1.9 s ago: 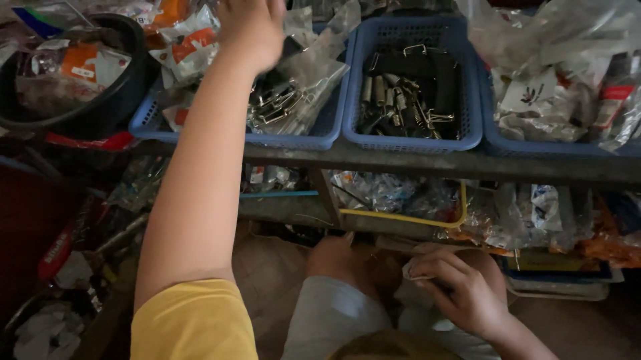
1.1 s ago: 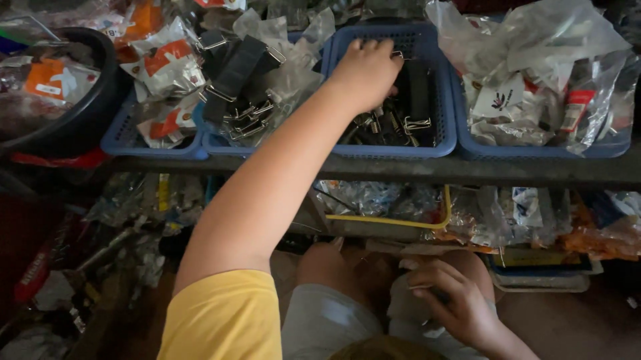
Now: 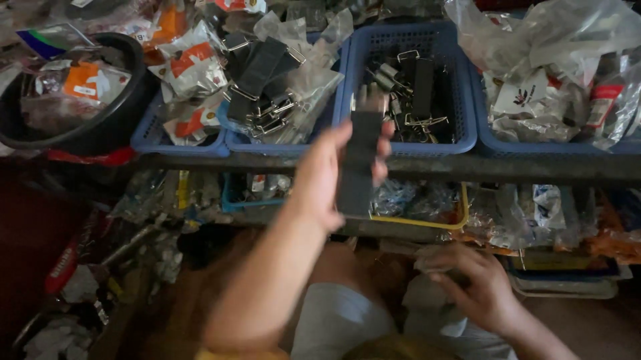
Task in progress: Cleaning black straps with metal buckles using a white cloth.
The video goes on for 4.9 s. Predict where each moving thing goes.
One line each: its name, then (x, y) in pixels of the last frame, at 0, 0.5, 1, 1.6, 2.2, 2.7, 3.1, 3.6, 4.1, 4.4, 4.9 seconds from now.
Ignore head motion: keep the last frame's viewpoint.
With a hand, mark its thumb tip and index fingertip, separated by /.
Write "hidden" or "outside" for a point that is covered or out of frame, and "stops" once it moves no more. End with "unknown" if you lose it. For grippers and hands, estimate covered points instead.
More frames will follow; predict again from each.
white cloth: (427, 288) (406, 210) (382, 253) (389, 268) (388, 280) (396, 280) (393, 237) (405, 278) (393, 270) (389, 237) (375, 265)
black strap with metal buckles: (360, 163) (390, 245) (360, 216) (366, 219) (360, 219) (366, 221) (353, 220) (348, 219) (339, 219) (386, 269) (335, 218)
left hand: (349, 123)/(379, 104) (374, 218)/(395, 188) (345, 206)/(373, 172) (353, 211)/(384, 187) (342, 205)/(363, 185) (325, 200)/(339, 169) (321, 211)/(329, 167) (333, 205)/(368, 158) (311, 194)/(340, 149) (368, 216)/(394, 174) (295, 189)/(317, 147)
right hand: (435, 280)/(432, 267) (399, 214)/(401, 188) (392, 261)/(378, 248) (396, 273)/(381, 251) (390, 282)/(378, 265) (389, 264)/(391, 232) (394, 259)/(388, 243) (400, 268)/(400, 245) (419, 272)/(400, 251) (394, 229)/(383, 204) (398, 275)/(381, 263)

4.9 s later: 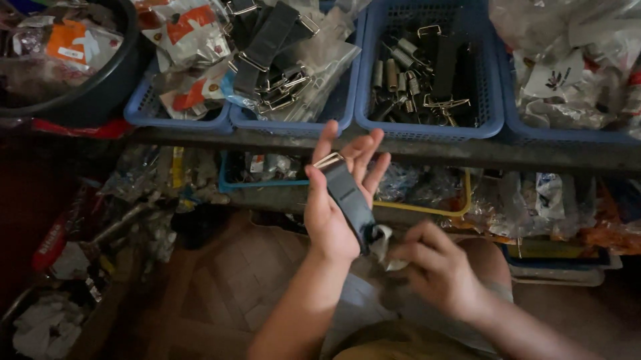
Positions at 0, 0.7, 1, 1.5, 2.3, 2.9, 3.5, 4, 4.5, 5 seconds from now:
white cloth: (387, 252) (400, 218) (424, 233) (391, 266) (443, 256) (451, 260) (448, 258) (443, 262) (449, 269) (420, 256)
black strap with metal buckles: (352, 203) (397, 242) (386, 219) (350, 204) (247, 35) (283, 13) (263, 30) stops
black strap with metal buckles: (445, 68) (445, 68) (445, 68) (445, 68) (445, 68) (445, 68) (446, 76) (409, 46) (369, 84) (381, 251)
left hand: (311, 170)/(335, 125) (370, 199)/(397, 150) (369, 188)/(397, 144) (304, 172)/(330, 123) (261, 16)/outside (304, 10)/outside (466, 67)/(459, 33) (408, 7)/(403, 12) (369, 93)/(387, 54) (380, 239)/(388, 229)
right hand: (410, 263)/(393, 251) (406, 228)/(401, 208) (435, 207)/(435, 186) (410, 263)/(399, 247) (462, 260)/(469, 225) (493, 260)/(480, 248) (477, 264)/(491, 245) (485, 247)/(472, 226) (484, 240)/(483, 231) (433, 250)/(440, 231)

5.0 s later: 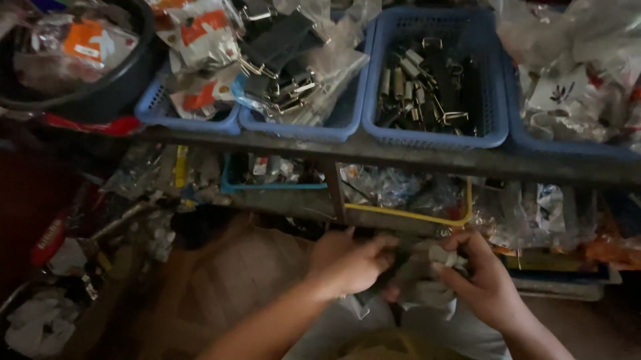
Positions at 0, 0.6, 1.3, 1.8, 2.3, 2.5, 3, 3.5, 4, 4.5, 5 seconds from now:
white cloth: (429, 275) (430, 271) (450, 244) (434, 233) (406, 230) (404, 236) (429, 298) (396, 301) (407, 225) (377, 310) (406, 265)
black strap with metal buckles: (389, 268) (417, 236) (429, 244) (422, 241) (429, 283) (412, 238) (370, 212) (378, 228) (403, 257) (358, 219) (382, 243)
left hand: (387, 256)/(395, 246) (413, 253)/(411, 254) (421, 256)/(431, 257) (409, 244)/(428, 249) (393, 224)/(425, 215) (386, 209)/(417, 198) (330, 174)/(349, 155) (361, 183)/(379, 147) (382, 198)/(400, 186) (323, 175)/(335, 159) (362, 199)/(374, 183)
right hand: (442, 270)/(449, 251) (440, 270)/(440, 254) (453, 244)/(468, 237) (447, 239)/(446, 230) (419, 242)/(408, 217) (418, 245)/(405, 224) (448, 292)/(424, 276) (402, 291)/(386, 279) (425, 245)/(408, 218) (400, 317)/(371, 308) (408, 278)/(382, 269)

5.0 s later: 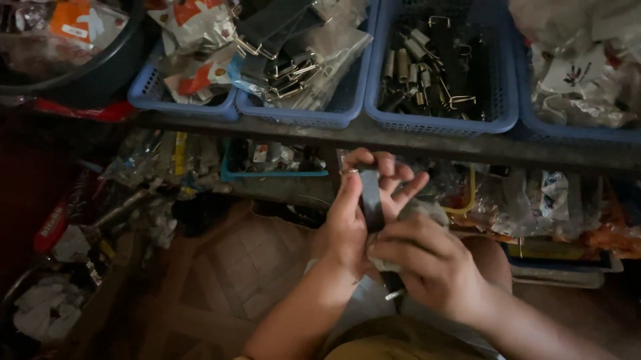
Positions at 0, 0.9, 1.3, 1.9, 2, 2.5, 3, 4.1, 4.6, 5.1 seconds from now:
white cloth: (401, 245) (416, 256) (427, 222) (402, 269) (397, 280) (419, 250) (396, 217) (414, 246) (400, 263) (397, 272)
black strap with metal buckles: (376, 222) (362, 203) (370, 204) (397, 214) (379, 212) (362, 210) (392, 245) (384, 211) (366, 204) (365, 203)
left hand: (355, 177)/(368, 161) (317, 171)/(346, 137) (299, 174)/(341, 148) (359, 180)/(395, 155) (351, 176)/(378, 149) (321, 175)/(390, 153) (354, 194)/(418, 167) (356, 183)/(413, 156) (317, 171)/(390, 137) (339, 170)/(378, 134)
right hand: (402, 258)/(376, 250) (406, 238)/(403, 221) (424, 254)/(411, 238) (417, 252)/(403, 239) (407, 267)/(394, 252) (454, 227)/(437, 198) (401, 222)/(389, 208) (434, 225)/(428, 214) (413, 265)/(402, 251) (403, 257)/(394, 243)

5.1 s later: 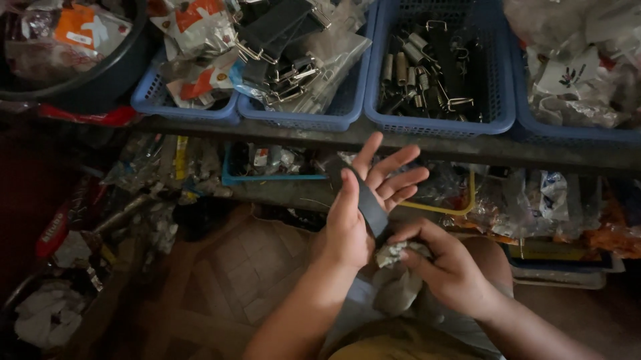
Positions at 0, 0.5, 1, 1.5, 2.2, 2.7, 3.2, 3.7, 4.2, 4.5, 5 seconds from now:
white cloth: (399, 272) (388, 239) (408, 261) (399, 262) (439, 278) (437, 277) (440, 273) (443, 262) (425, 208) (382, 200) (412, 205)
black strap with metal buckles: (367, 203) (363, 202) (353, 204) (350, 163) outside (276, 13) stops
black strap with metal buckles: (449, 63) (449, 63) (449, 63) (449, 63) (449, 63) (449, 63) (451, 63) (358, 43) (393, 218) (390, 225) (390, 215)
left hand: (341, 171)/(379, 135) (341, 189)/(387, 152) (311, 182)/(358, 135) (374, 173)/(399, 160) (285, 6)/outside (429, 15)/(444, 19) (459, 64)/(469, 63) outside (387, 194)/(404, 164) (354, 180)/(398, 153) (364, 171)/(401, 156)
right hand: (405, 257)/(395, 243) (402, 249)/(390, 239) (422, 251)/(411, 236) (414, 276)/(404, 265) (441, 277)/(435, 264) (436, 272)/(435, 261) (441, 274)/(439, 261) (440, 265)/(440, 249) (432, 208)/(431, 183) (397, 218)/(387, 208) (423, 209)/(422, 195)

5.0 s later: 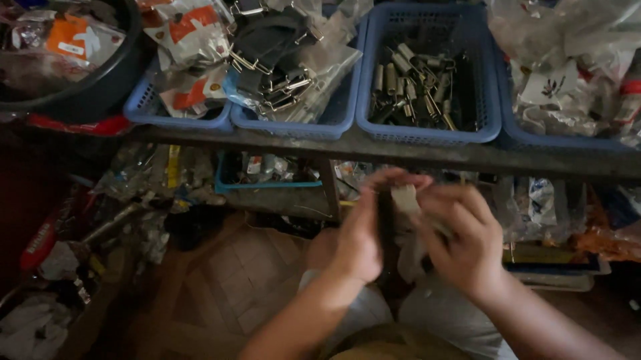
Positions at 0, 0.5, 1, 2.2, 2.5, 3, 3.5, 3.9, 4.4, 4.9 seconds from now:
white cloth: (408, 220) (381, 259) (404, 261) (432, 273) (438, 227) (381, 265) (394, 241) (417, 257) (403, 275) (435, 282)
black strap with metal buckles: (387, 230) (369, 203) (357, 198) (336, 212) (366, 225) (364, 226) (383, 223) (351, 214) (354, 221) hidden
left hand: (361, 187)/(396, 173) (333, 168)/(357, 160) (302, 154)/(332, 139) (280, 159)/(319, 144) (319, 168)/(367, 147) (326, 177)/(359, 167) (354, 179)/(393, 177) (290, 151)/(322, 141) (296, 160)/(331, 165) outside
right hand: (419, 224)/(417, 210) (398, 266)/(383, 259) (430, 217)/(404, 210) (442, 250)/(453, 239) (445, 231)/(445, 209) (406, 278)/(385, 270) (386, 263)/(389, 248) (427, 257)/(428, 235) (395, 279)/(406, 269) (438, 266)/(443, 267)

